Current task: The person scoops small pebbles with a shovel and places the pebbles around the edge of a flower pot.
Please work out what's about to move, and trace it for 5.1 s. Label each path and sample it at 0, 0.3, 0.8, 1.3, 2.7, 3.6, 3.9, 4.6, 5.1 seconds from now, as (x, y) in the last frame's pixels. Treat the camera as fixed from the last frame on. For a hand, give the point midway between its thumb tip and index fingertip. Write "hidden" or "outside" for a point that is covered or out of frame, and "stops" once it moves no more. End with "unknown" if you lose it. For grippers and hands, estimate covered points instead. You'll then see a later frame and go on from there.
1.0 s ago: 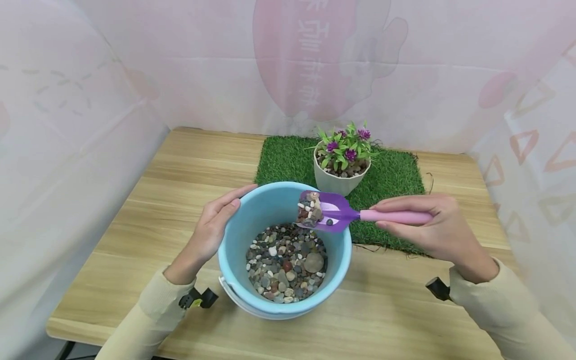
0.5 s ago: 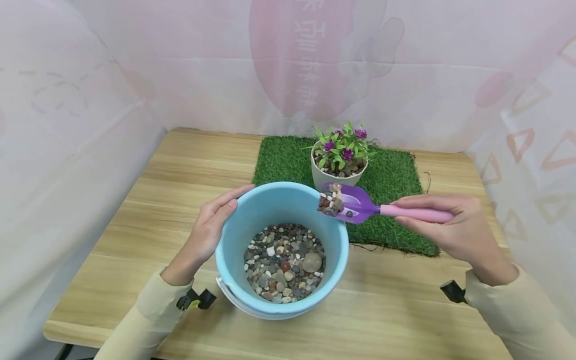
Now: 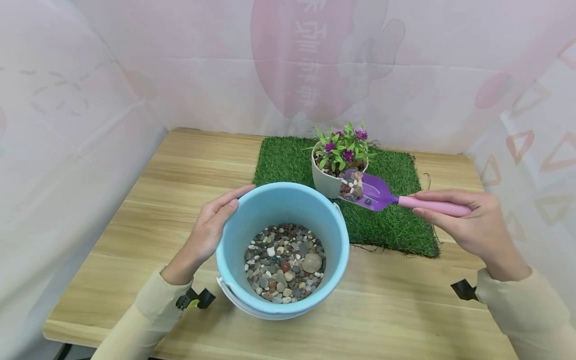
purple shovel with pink handle: (387, 198) (395, 191) (411, 181) (418, 172) (393, 151) (377, 148) stops
right hand: (410, 206) (416, 199) (430, 189) (437, 180) (404, 156) (384, 158) (379, 158) stops

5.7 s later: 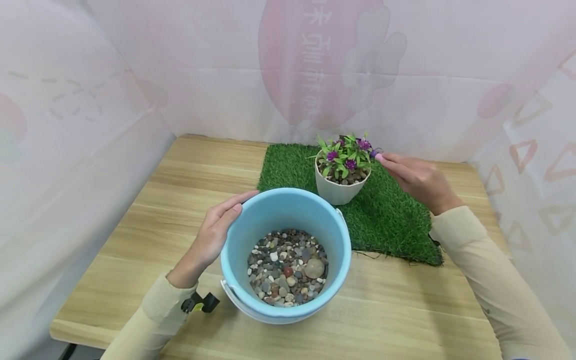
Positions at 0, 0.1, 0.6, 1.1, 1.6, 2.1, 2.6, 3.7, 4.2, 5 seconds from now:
purple shovel with pink handle: (376, 154) (376, 153) (377, 152) (393, 143) (410, 151) (415, 156) (384, 183) (319, 232) (309, 243) (291, 251)
right hand: (375, 164) (373, 163) (377, 161) (396, 156) (414, 164) (428, 174) (405, 200) (328, 236) (311, 245) (291, 254)

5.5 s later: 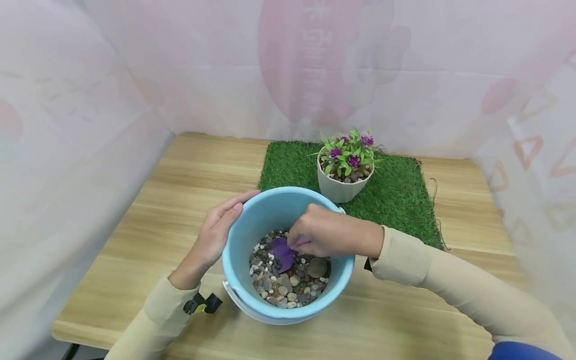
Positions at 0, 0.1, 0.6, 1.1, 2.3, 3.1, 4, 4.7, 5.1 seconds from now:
purple shovel with pink handle: (289, 249) (289, 249) (287, 252) (287, 257) (314, 233) (358, 218) (390, 209) (393, 197) (389, 191)
right hand: (283, 249) (284, 247) (281, 250) (286, 252) (328, 233) (377, 219) (407, 212) (404, 202) (397, 195)

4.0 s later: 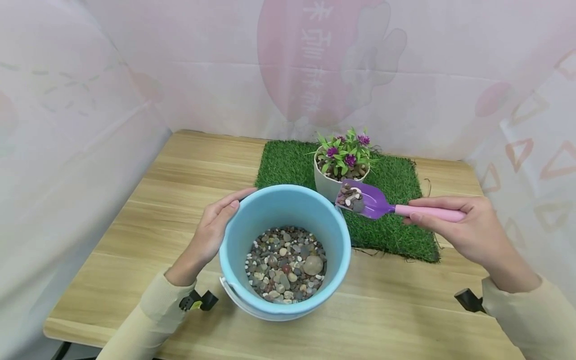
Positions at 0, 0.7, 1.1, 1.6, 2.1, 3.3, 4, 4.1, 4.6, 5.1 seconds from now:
purple shovel with pink handle: (385, 207) (389, 195) (384, 190) (385, 182) (383, 167) (382, 157) (382, 152) (383, 152) (387, 151) (392, 151)
right hand: (402, 210) (398, 200) (392, 194) (388, 184) (382, 171) (378, 160) (379, 157) (380, 158) (385, 157) (390, 157)

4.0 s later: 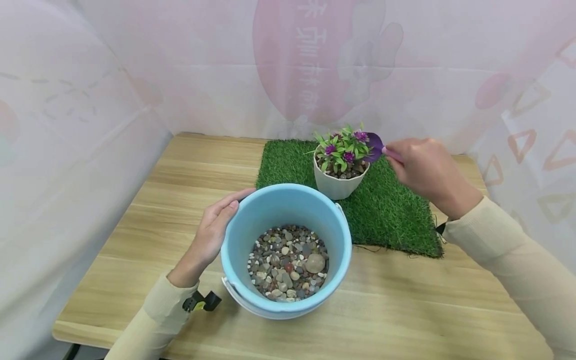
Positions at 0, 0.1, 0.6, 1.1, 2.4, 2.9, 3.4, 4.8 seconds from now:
purple shovel with pink handle: (381, 149) (381, 149) (385, 147) (390, 147) (454, 158) (457, 177) (469, 198) (456, 220)
right hand: (378, 154) (378, 155) (384, 154) (389, 154) (457, 165) (457, 181) (469, 203) (453, 228)

